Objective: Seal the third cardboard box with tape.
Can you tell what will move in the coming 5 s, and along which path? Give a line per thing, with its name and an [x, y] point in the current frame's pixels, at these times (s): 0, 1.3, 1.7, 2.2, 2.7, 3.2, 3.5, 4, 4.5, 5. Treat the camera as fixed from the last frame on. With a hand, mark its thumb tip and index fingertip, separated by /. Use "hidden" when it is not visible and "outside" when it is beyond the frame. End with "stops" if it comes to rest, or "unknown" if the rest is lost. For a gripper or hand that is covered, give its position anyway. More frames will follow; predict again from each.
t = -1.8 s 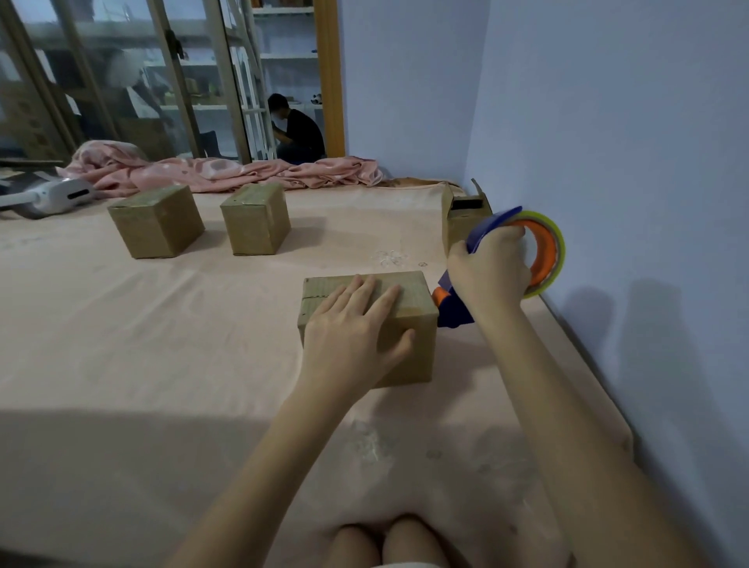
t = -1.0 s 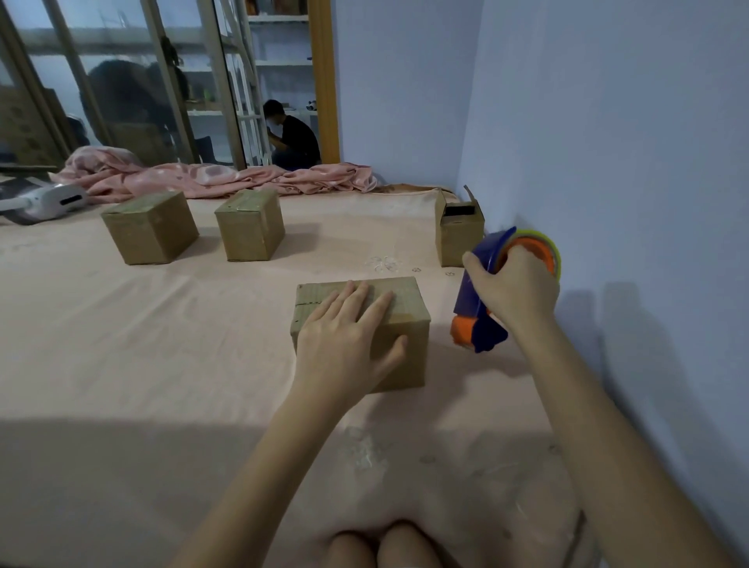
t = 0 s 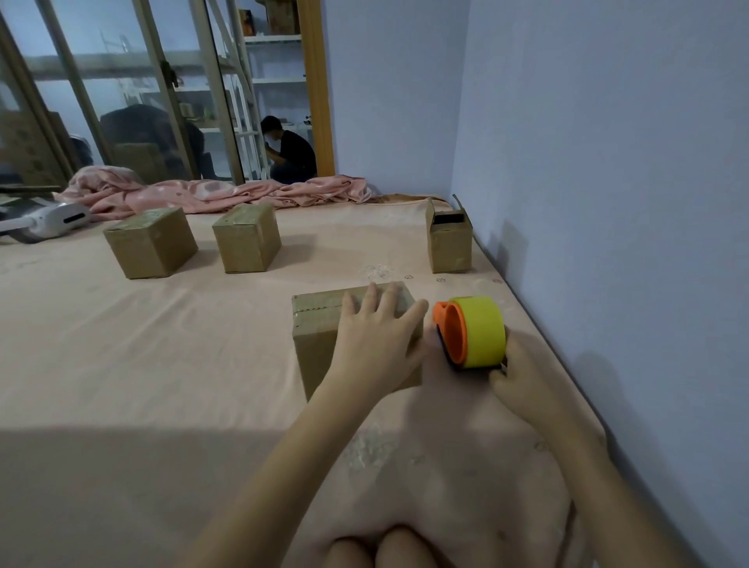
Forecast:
brown cardboard box: [355, 337] [355, 343] [355, 347] [385, 337] [387, 334] [376, 333] stops
blue and orange tape dispenser with yellowish tape roll: [472, 333] [466, 339] [466, 339] [466, 339] [470, 332] [510, 272] [494, 273] [501, 285] [483, 302] [457, 303]
left hand: [423, 332]/[419, 299] [283, 302]/[297, 297] [325, 308]/[322, 296] [401, 343]/[377, 306] [406, 343]/[341, 296] [502, 368]/[428, 274] [481, 352]/[427, 273] [398, 303]/[428, 308] [387, 309]/[410, 330] [355, 312]/[363, 342]
right hand: [498, 369]/[477, 331] [397, 365]/[396, 353] [349, 364]/[385, 319] [468, 344]/[487, 301] [468, 372]/[472, 344] [560, 227]/[547, 224] [435, 286]/[467, 241] [498, 263]/[511, 249] [490, 282]/[503, 270] [462, 277]/[487, 279]

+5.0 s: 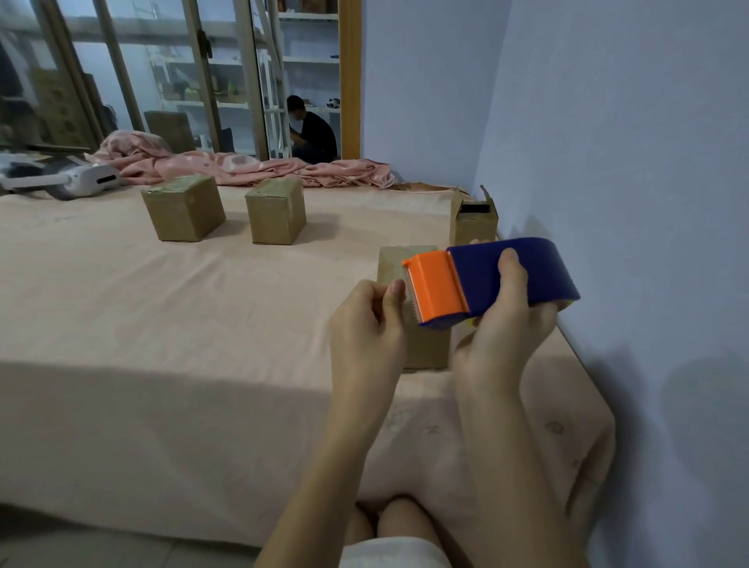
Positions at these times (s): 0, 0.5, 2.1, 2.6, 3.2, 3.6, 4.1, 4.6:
blue and orange tape dispenser with yellowish tape roll: [491, 280] [468, 278] [469, 236] [468, 232] [472, 235] [487, 241] [564, 226] [538, 262]
left hand: [395, 280]/[401, 308] [376, 290]/[375, 317] [363, 279]/[363, 302] [362, 298]/[370, 327] [410, 332]/[378, 281] [389, 321]/[390, 306] [395, 315]/[390, 313] [398, 323]/[392, 310]
right hand: [500, 255]/[522, 260] [477, 247]/[498, 251] [413, 228]/[460, 208] [409, 226]/[455, 200] [414, 226]/[459, 203] [444, 225]/[484, 207] [542, 197]/[561, 196] [503, 240]/[543, 232]

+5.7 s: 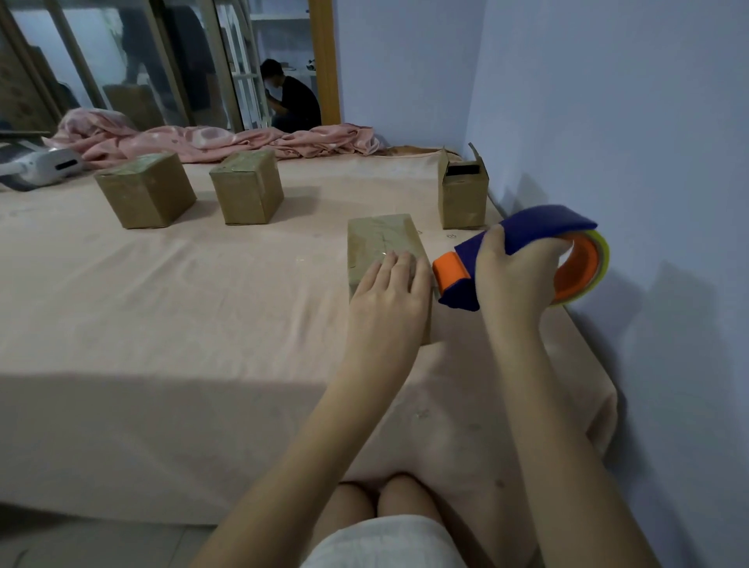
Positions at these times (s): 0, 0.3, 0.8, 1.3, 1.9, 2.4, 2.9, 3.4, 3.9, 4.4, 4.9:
blue and orange tape dispenser with yellowish tape roll: [527, 255] [517, 255] [544, 225] [479, 266] [481, 291] stops
left hand: [415, 291]/[411, 269] [408, 309]/[409, 268] [413, 296]/[414, 277] [412, 288]/[410, 267] [347, 285]/[323, 246] [357, 288]/[360, 256] [347, 298]/[342, 271] [357, 298]/[347, 273] [378, 279]/[357, 277] [378, 289]/[353, 276] [358, 289]/[357, 283]
right hand: [493, 225]/[541, 221] [473, 236]/[506, 225] [511, 207]/[530, 214] [487, 307]/[483, 280] [443, 286]/[449, 237] [442, 276]/[432, 250] [424, 293]/[431, 263] [421, 295]/[435, 261] [415, 282]/[425, 262] [391, 289]/[433, 261] [427, 284]/[436, 266]

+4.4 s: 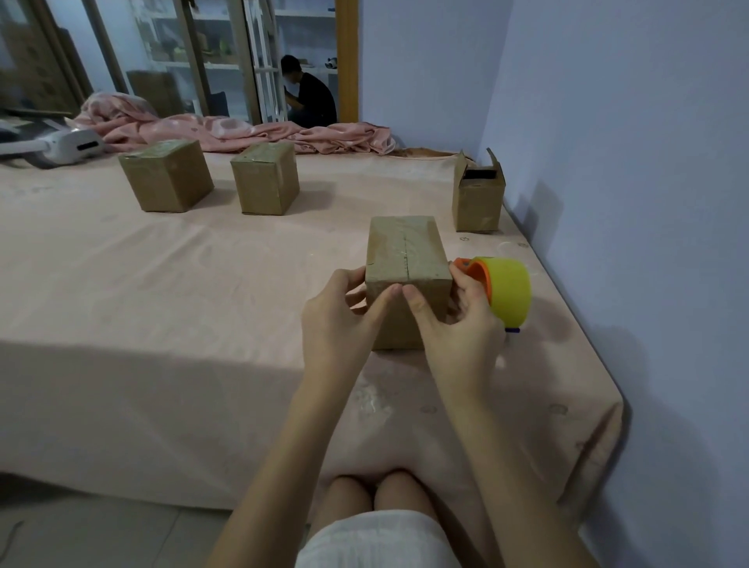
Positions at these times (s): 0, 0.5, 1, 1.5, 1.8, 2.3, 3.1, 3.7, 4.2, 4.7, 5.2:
brown cardboard box: [408, 282] [409, 283] [408, 281] [401, 285] [401, 285] [383, 264] [382, 286] [422, 284] [429, 283] [422, 282] [422, 282]
blue and orange tape dispenser with yellowish tape roll: [495, 292] [495, 292] [495, 292] [495, 292] [495, 292] [495, 292] [495, 292] [495, 292] [494, 292] [570, 273] [549, 272]
left hand: [396, 283]/[371, 269] [375, 282]/[374, 276] [361, 277]/[370, 266] [346, 302]/[330, 261] [425, 352]/[398, 302] [392, 299]/[350, 257] [394, 319]/[349, 279] [424, 305]/[392, 260] [437, 306]/[394, 258] [547, 373]/[478, 269] [532, 353]/[473, 242]
right hand: [409, 283]/[450, 260] [443, 282]/[452, 265] [458, 278]/[453, 264] [468, 261]/[464, 233] [445, 192]/[429, 202] [455, 208]/[436, 214] [452, 247]/[452, 228] [500, 314]/[523, 268] [489, 329]/[497, 312] [621, 230]/[616, 239] [507, 266]/[541, 233]

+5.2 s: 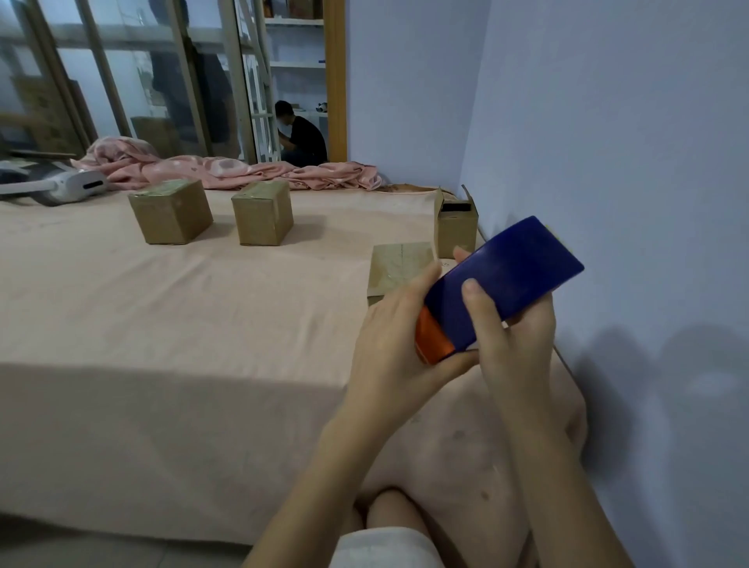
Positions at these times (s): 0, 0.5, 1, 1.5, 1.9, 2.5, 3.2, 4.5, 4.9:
blue and orange tape dispenser with yellowish tape roll: [497, 283] [496, 293] [492, 299] [470, 289] [478, 268] [471, 267] [474, 257] hidden [446, 223]
left hand: [489, 350]/[440, 262] [402, 300]/[424, 304] [383, 291]/[413, 313] [378, 285]/[386, 301] [389, 269]/[390, 291] [393, 275]/[393, 294] [362, 286]/[367, 311] [347, 272]/[350, 298] [359, 286]/[364, 316]
right hand: [465, 279]/[489, 253] [505, 275]/[514, 265] [505, 281]/[507, 274] [487, 261]/[490, 266] [496, 242]/[500, 244] [495, 234]/[485, 243] [487, 220]/[500, 225] unknown

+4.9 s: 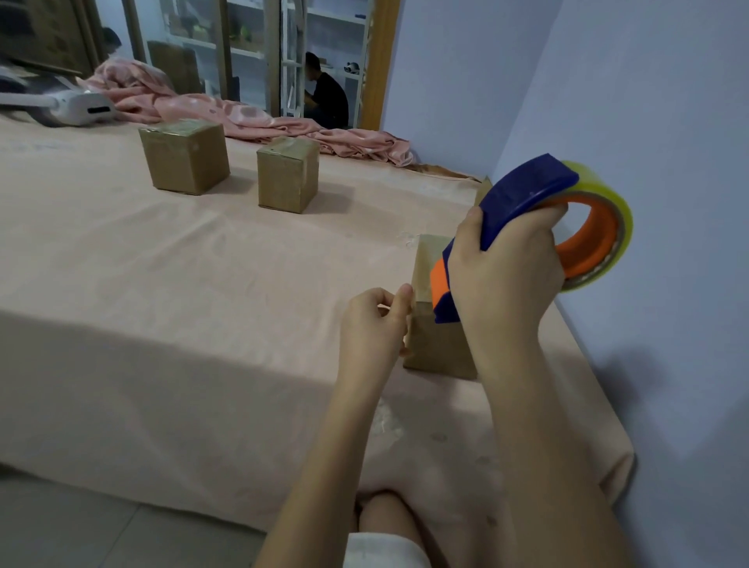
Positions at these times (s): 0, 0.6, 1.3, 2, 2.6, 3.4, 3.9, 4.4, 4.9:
blue and orange tape dispenser with yellowish tape roll: [536, 228] [530, 229] [550, 255] [581, 264] [564, 232] [577, 262] [610, 267] [617, 265] [596, 266]
left hand: [404, 283]/[404, 317] [436, 324]/[408, 285] [431, 321]/[425, 301] [440, 323]/[432, 305] [449, 335]/[440, 311] [442, 331]/[432, 318] [446, 333]/[431, 318] [446, 333]/[433, 313] [456, 333]/[458, 293]
right hand: [471, 208]/[529, 190] [472, 202]/[533, 179] [517, 221]/[562, 216] [571, 220]/[606, 221] [493, 198]/[553, 177] [556, 220]/[612, 227] [583, 217]/[620, 230] [565, 230]/[629, 226] [551, 234]/[611, 230]

